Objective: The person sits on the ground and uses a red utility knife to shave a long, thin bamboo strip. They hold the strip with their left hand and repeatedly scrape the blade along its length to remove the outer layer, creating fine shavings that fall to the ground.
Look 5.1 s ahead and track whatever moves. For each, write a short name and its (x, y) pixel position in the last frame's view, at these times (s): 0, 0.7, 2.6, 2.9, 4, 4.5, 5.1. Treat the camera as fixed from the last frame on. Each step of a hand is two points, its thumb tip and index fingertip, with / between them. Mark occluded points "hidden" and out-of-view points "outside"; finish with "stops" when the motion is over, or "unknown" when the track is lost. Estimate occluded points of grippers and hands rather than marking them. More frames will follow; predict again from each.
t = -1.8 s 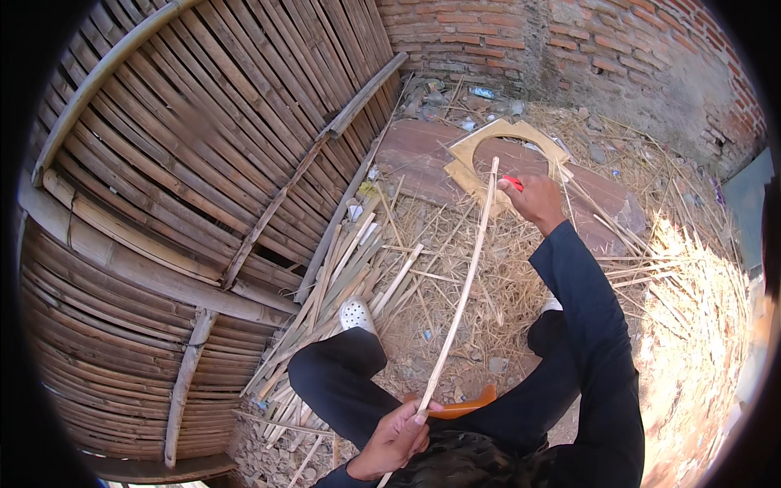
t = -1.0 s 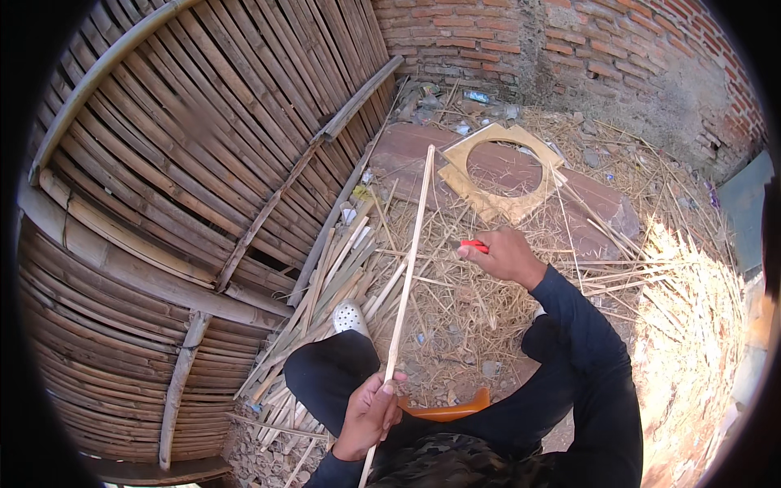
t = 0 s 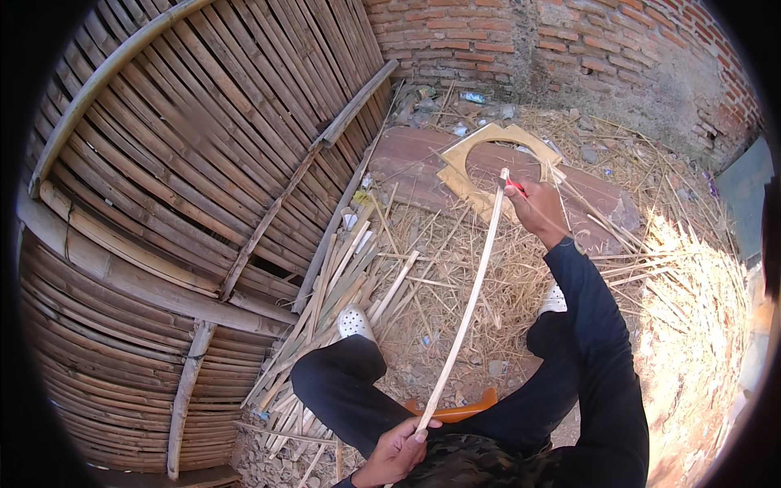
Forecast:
long thin bamboo strip: (465, 322) (417, 286) (465, 330) (427, 311) (412, 294) (408, 296) (478, 311)
red utility knife: (516, 187) (455, 291) hidden (508, 195) (441, 253) (424, 300) (533, 174)
left hand: (425, 434)/(438, 425) (410, 350)/(424, 346) (421, 434)/(434, 432) (417, 374)/(427, 371) (404, 352)/(412, 353) (396, 359)/(407, 358) (449, 401)/(459, 400)
right hand: (504, 193)/(521, 199) (445, 302)/(472, 280) (534, 160)/(549, 181) (493, 195)/(514, 215) (427, 259)/(453, 259) (411, 305)/(442, 293) (515, 178)/(531, 185)

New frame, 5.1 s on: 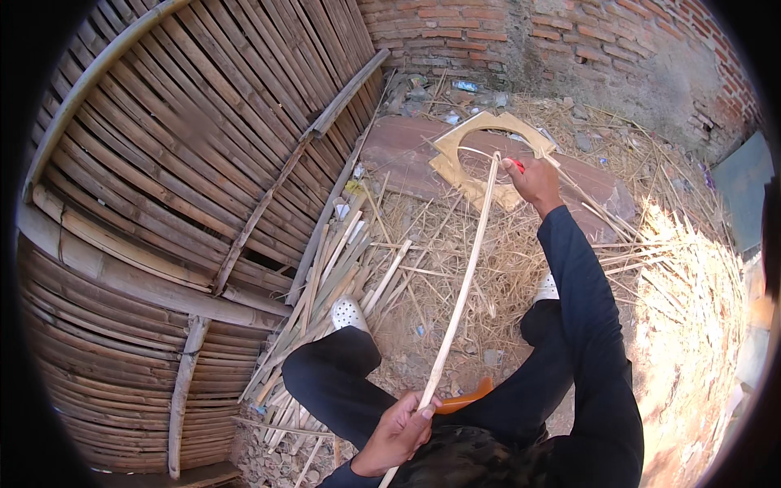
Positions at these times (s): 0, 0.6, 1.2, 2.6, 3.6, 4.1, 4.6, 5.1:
long thin bamboo strip: (458, 312) (423, 282) (398, 267) (399, 329) (389, 288) (425, 326) (408, 300) (424, 267)
red utility knife: (516, 165) (494, 206) (428, 238) hidden (427, 221) (498, 171) (481, 212) (440, 280)
left hand: (429, 407)/(440, 406) (421, 343)/(428, 333) (395, 332)/(403, 325) (381, 435)/(392, 424) (379, 373)/(377, 338) (392, 418)/(395, 385) (403, 374)/(401, 348) (422, 343)/(413, 312)
right hand: (497, 170)/(515, 176) (479, 209)/(498, 217) (408, 264)/(440, 250) (550, 157)/(557, 186) (403, 246)/(436, 239) (473, 176)/(491, 183) (469, 218)/(493, 228) (427, 292)/(454, 273)

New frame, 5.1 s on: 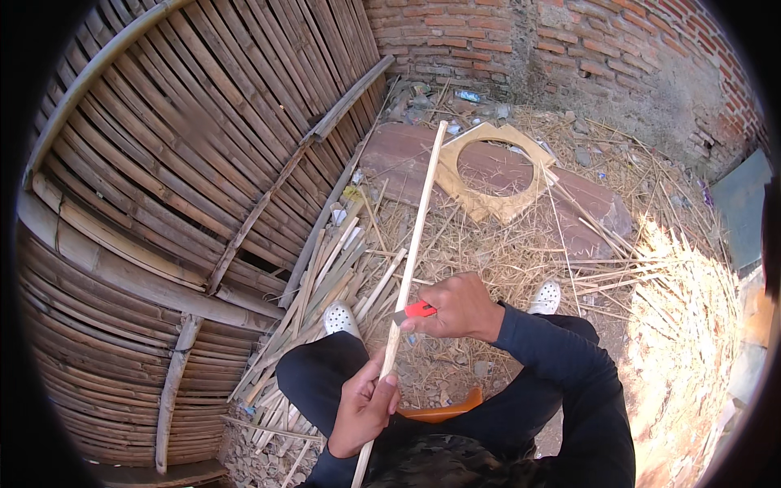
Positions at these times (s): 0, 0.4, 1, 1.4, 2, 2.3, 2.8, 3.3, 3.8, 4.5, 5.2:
long thin bamboo strip: (403, 299) (389, 290) (409, 331) (389, 335) (409, 265) (414, 292) (392, 342) (486, 388) (418, 338) (377, 339) (417, 361)
red utility knife: (420, 310) (426, 236) (462, 209) (451, 229) (427, 267) (461, 185) (439, 242) (440, 289) (440, 348) (404, 306) (503, 183)
left hand: (397, 373)/(391, 341) (381, 367)/(377, 335) (385, 429)/(385, 396) (370, 430)/(371, 399) (403, 338)/(397, 306) (395, 376)/(392, 341) (378, 434)/(372, 395) outside/(397, 476) (395, 426)/(399, 392) (365, 427)/(367, 393) (376, 474)/(381, 444)
right hand: (405, 322)/(434, 301) (403, 256)/(437, 247) (442, 215)/(474, 219) (516, 184)/(533, 207) (414, 276)/(445, 265) (433, 208)/(462, 217) (415, 257)/(450, 256) (549, 180)/(555, 203) (424, 366)/(458, 333) (385, 315)/(424, 297) (498, 178)/(511, 201)

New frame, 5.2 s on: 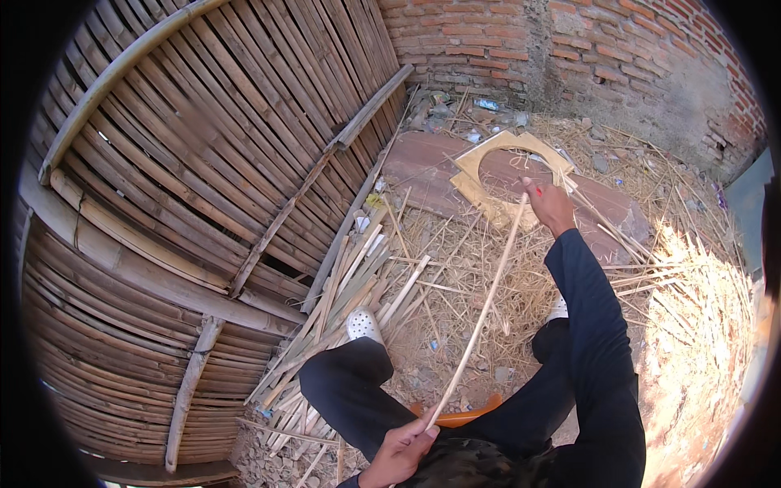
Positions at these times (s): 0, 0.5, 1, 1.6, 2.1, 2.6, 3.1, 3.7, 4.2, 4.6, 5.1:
long thin bamboo strip: (476, 334) (444, 313) (428, 289) (426, 288) (437, 289) (431, 295) (493, 281) (471, 311) (483, 273) (453, 284) (456, 299)
red utility knife: (537, 189) (469, 302) (445, 292) (447, 269) (456, 274) (452, 271) (529, 190) (513, 222) (498, 251) (477, 230) (489, 212)
left hand: (438, 442)/(442, 415) (435, 372)/(431, 347) (422, 349)/(417, 325) (417, 360)/(416, 333) (425, 358)/(422, 332) (420, 369)/(417, 341) (458, 411)/(457, 381) (458, 385)/(455, 362) (479, 332)/(472, 308) (440, 350)/(435, 328) (436, 376)/(436, 349)
right hand: (534, 184)/(543, 204) (461, 302)/(486, 295) (434, 307)/(459, 292) (439, 263)/(461, 262) (445, 279)/(467, 271) (442, 275)/(466, 268) (519, 196)/(536, 211) (559, 190)/(568, 210) (487, 267)/(504, 257) (461, 248)/(482, 245) (479, 212)/(497, 220)

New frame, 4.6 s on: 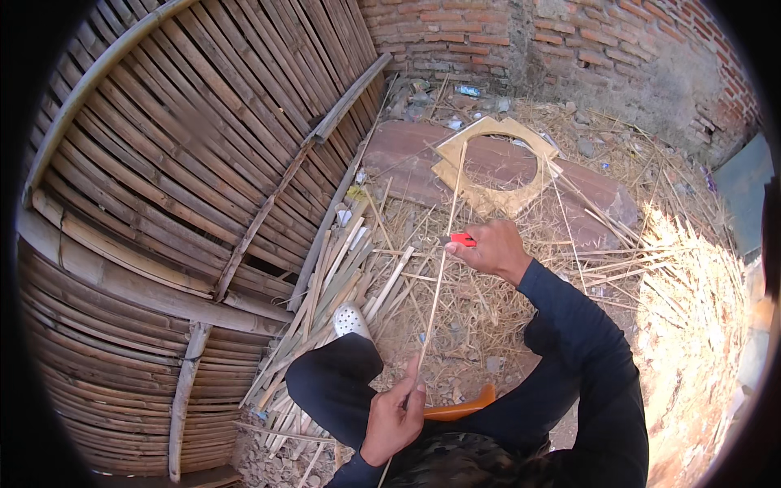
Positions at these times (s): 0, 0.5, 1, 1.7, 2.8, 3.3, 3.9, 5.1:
long thin bamboo strip: (433, 309) (437, 327) (461, 326) (409, 308) (436, 314) (418, 334) (416, 343) (502, 309)
red utility knife: (463, 239) (478, 214) (546, 200) (458, 304) (461, 262) (438, 325) (464, 316) (535, 192)
left hand: (418, 389)/(412, 362) (414, 419)/(413, 388) (438, 421)/(435, 393) (408, 354)/(418, 339) (431, 368)/(429, 344) (411, 411)/(402, 379) (405, 433)/(399, 399) (474, 429)/(471, 397)
right hand: (442, 263)/(469, 256) (465, 215)/(487, 221) (532, 198)/(547, 217) (450, 328)/(471, 295) (443, 293)/(469, 281) (425, 333)/(457, 306) (443, 334)/(472, 315) (525, 195)/(542, 202)

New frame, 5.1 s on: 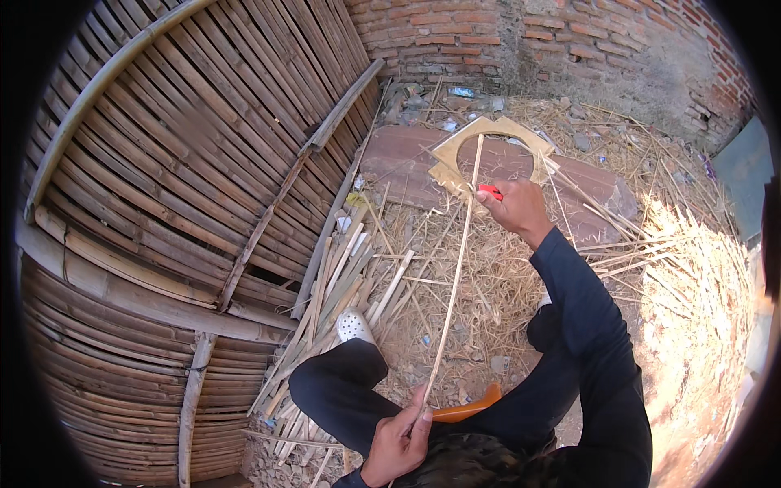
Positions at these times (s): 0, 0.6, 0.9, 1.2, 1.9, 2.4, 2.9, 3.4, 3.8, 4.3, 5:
long thin bamboo strip: (453, 301) (457, 328) (389, 303) (402, 283) (411, 292) (457, 333) (393, 309) (398, 282) (382, 273) (428, 320) (406, 312)
red utility knife: (489, 190) (495, 192) (498, 193) (419, 299) (442, 216) (430, 259) (416, 307) (424, 253) (408, 230) (414, 269) (423, 325)
left hand: (428, 416)/(425, 385) (389, 462)/(397, 441) (379, 392)/(384, 370) (383, 369)/(396, 349) (394, 384)/(408, 362) (388, 440)/(407, 423) (381, 383)/(385, 356) (394, 366)/(384, 331) (372, 374)/(364, 337) (377, 425)/(385, 401) (384, 387)/(405, 370)
right hand: (476, 194)/(500, 199) (540, 144)/(551, 166) (477, 185)/(499, 205) (407, 311)/(440, 289) (428, 222)/(456, 222) (522, 159)/(533, 187) (405, 312)/(436, 294) (407, 268)/(437, 255) (388, 245)/(425, 238) (494, 159)/(510, 189) (407, 332)/(437, 309)

